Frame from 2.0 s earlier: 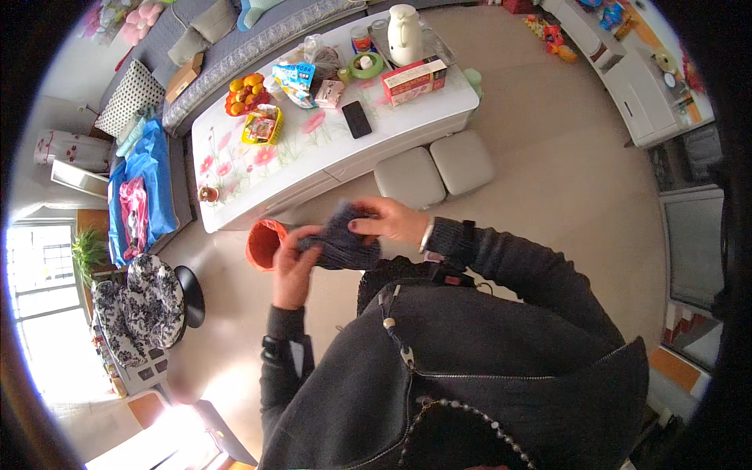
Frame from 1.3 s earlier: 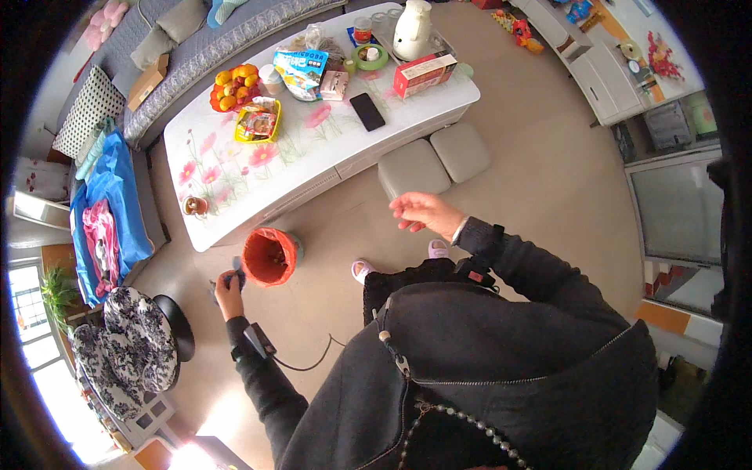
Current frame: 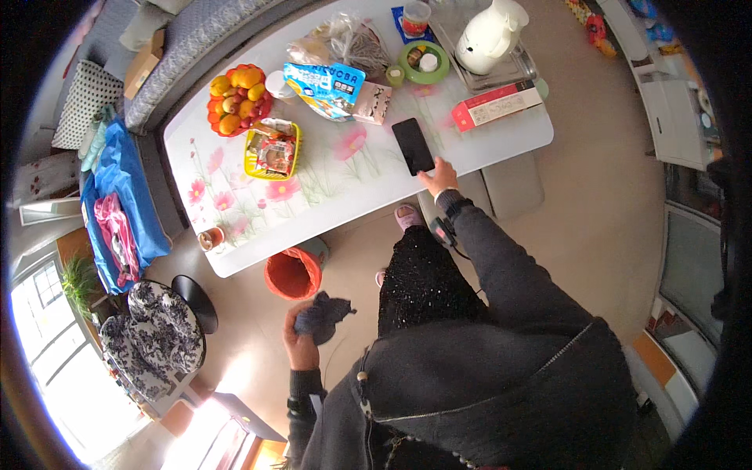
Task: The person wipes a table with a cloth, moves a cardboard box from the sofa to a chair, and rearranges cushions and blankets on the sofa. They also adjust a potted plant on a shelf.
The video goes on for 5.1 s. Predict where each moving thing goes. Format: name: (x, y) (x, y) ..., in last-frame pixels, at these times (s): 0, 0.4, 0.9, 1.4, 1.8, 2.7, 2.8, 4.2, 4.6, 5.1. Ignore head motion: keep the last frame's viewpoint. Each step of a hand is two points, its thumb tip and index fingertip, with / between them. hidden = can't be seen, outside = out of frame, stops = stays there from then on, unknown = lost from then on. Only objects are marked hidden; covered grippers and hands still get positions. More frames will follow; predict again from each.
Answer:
dark blue-gray striped cloth: (322, 316) (337, 333) (336, 327) (335, 331) (342, 339) (327, 328) (325, 325) (307, 191) (251, 178) (276, 235)
left hand: (311, 327)/(311, 306) (330, 341)/(323, 323) (331, 341)/(321, 318) (332, 343)/(321, 321) (341, 349)/(327, 331) (325, 334)/(309, 322) (322, 329)/(307, 317) (303, 286)/(302, 274) (309, 305)/(308, 295) (303, 306)/(304, 298)
right hand: (418, 174)/(436, 159) (407, 161)/(431, 141) (408, 161)/(432, 140) (407, 163)/(436, 139) (409, 163)/(438, 139) (408, 162)/(424, 141) (415, 156)/(440, 136) (314, 195)/(302, 177) (259, 192)/(245, 180) (289, 243)/(274, 247)

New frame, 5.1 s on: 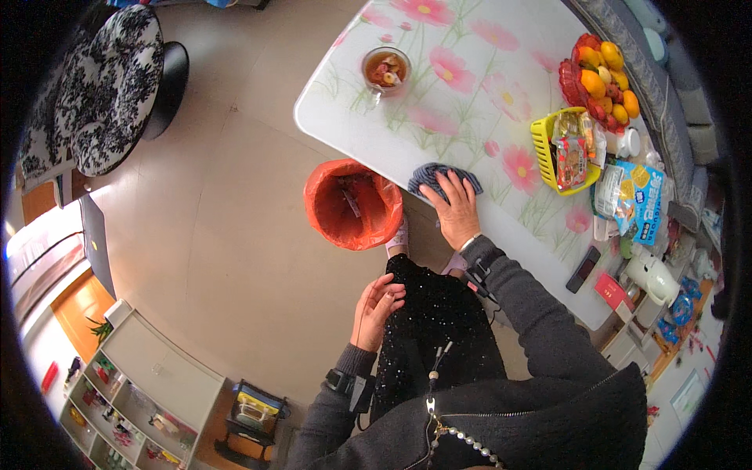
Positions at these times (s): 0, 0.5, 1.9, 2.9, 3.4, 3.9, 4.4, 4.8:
dark blue-gray striped cloth: (442, 180) (352, 137) (437, 197) (368, 214) (290, 256) (354, 217) (433, 156) (433, 156)
left hand: (390, 293)/(389, 277) (358, 305)/(358, 291) (315, 350)/(315, 335) (204, 343)/(209, 318) (130, 285)/(139, 263) (92, 196)/(103, 176) (98, 18)/(115, 7) unknown
right hand: (442, 205)/(423, 186) (358, 159)/(332, 145) (445, 213)/(434, 188) (387, 227)/(399, 230) (342, 255)/(353, 256) (398, 214)/(397, 199) (381, 120)/(379, 111) outside

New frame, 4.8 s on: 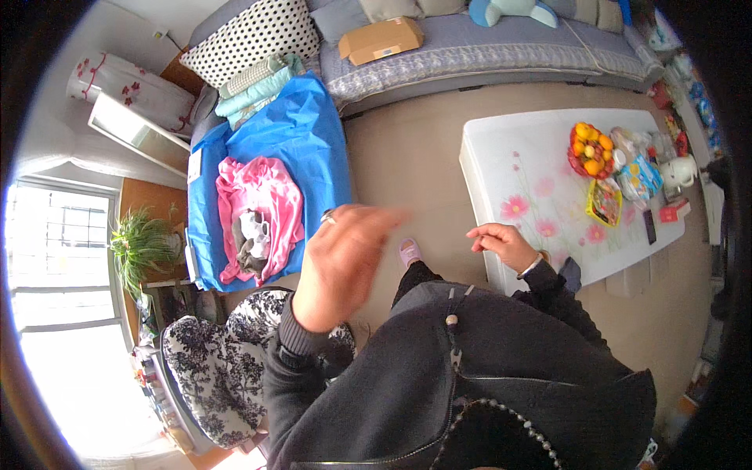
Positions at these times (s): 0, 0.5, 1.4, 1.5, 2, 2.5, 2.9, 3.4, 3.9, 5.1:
flat brown cardboard box: (381, 41) (381, 41) (381, 41) (381, 41) (381, 41) (378, 43) (374, 36) (351, 34) (290, 57) (375, 396)
left hand: (377, 245)/(392, 216) (250, 81)/(266, 49) (343, 69)/(346, 71) (345, 69)/(348, 71) (353, 77)/(354, 88) (355, 70)/(359, 79) (359, 57)/(362, 65) (346, 53)/(349, 63) (307, 71)/(306, 88) (447, 356)/(446, 359)
right hand: (483, 239)/(471, 238) (457, 151)/(447, 150) (425, 32)/(421, 34) (427, 34)/(425, 36) (431, 59)/(444, 65) (426, 49)/(437, 57) (429, 38)/(429, 45) (411, 20)/(410, 30) (326, 11)/(324, 24) (293, 349)/(306, 354)

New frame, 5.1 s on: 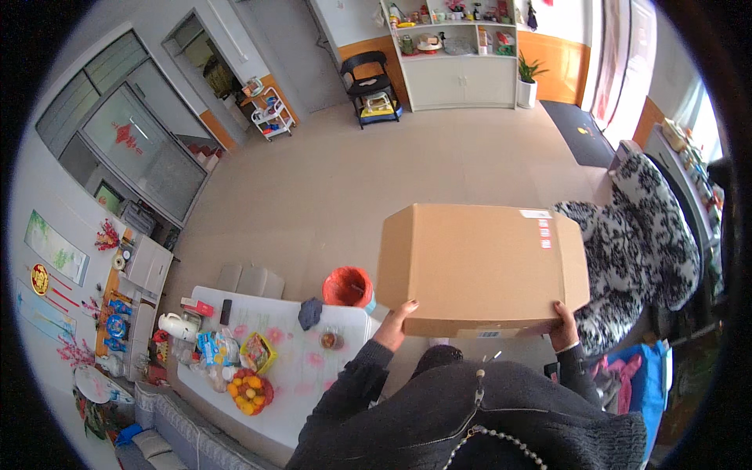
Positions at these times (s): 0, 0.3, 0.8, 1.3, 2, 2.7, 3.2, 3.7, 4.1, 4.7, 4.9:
flat brown cardboard box: (482, 268) (432, 177) (421, 101) (374, 78) (367, 65) (361, 70) (361, 74) (355, 76) stops
left hand: (413, 302)/(419, 295) (380, 232)/(385, 229) (384, 143)/(390, 150) (344, 122)/(347, 128) (345, 93)/(348, 99) (348, 97)/(349, 101) (351, 96)/(348, 104) (339, 97)/(341, 101) (351, 101)/(349, 105) (340, 119)/(337, 123) (299, 118)/(297, 120)
right hand: (560, 307)/(550, 301) (513, 213)/(505, 213) (485, 137)/(480, 143) (417, 98)/(416, 106) (401, 83)/(401, 89) (389, 86)/(391, 91) (397, 92)/(401, 95) (386, 106)/(385, 110) (350, 106)/(351, 109) (332, 111)/(333, 115) (312, 107)/(311, 110)

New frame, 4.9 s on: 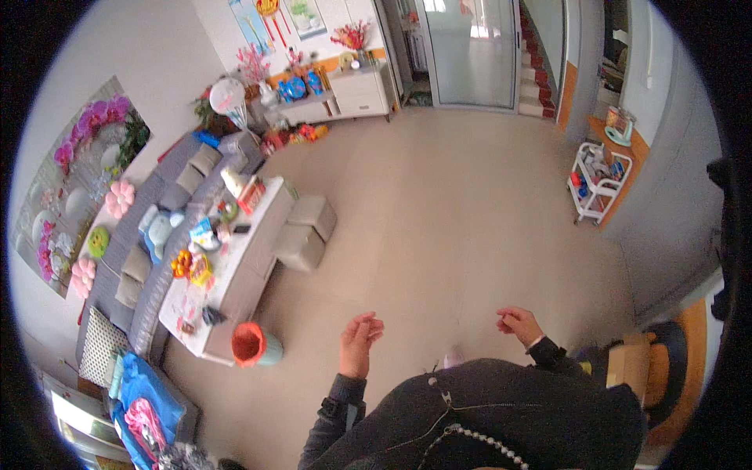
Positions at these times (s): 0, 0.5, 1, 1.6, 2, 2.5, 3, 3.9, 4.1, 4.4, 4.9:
sliding glass door panel: (472, 49) (472, 49) (472, 49) (472, 49) (472, 49) (472, 49) (471, 32) (480, 29) (482, 27) (487, 33) (503, 49)
left hand: (364, 328)/(371, 321) (352, 205)/(359, 204) (398, 106)/(403, 108) (374, 79)/(378, 81) (398, 51)/(400, 50) (407, 37)/(408, 37) (425, 39)/(426, 37) (411, 45)/(411, 44) (402, 48)/(401, 47) (389, 53)/(386, 52) (387, 51)/(387, 52)
right hand: (504, 317)/(497, 314) (463, 203)/(457, 203) (488, 154)/(486, 155) (442, 84)/(440, 84) (462, 77)/(462, 76) (444, 43)/(448, 39) (424, 28)/(432, 20) (431, 30)/(437, 21) (434, 30)/(439, 22) (440, 30)/(446, 24) (457, 31)/(463, 26)

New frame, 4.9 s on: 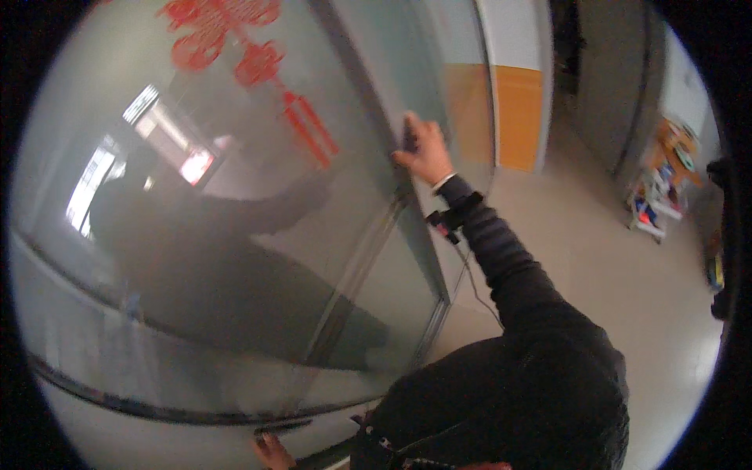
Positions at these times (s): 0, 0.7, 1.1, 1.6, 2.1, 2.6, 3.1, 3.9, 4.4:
sliding glass door panel: (441, 117) (470, 130) hidden hidden hidden hidden hidden hidden hidden
sliding glass door panel: (235, 258) (270, 314) (284, 314) (318, 367) hidden hidden hidden hidden hidden
left hand: (266, 433)/(262, 430) (267, 424)/(256, 420) outside outside unknown
right hand: (398, 156)/(409, 123) (404, 149)/(399, 132) (308, 397)/(279, 392) outside outside unknown

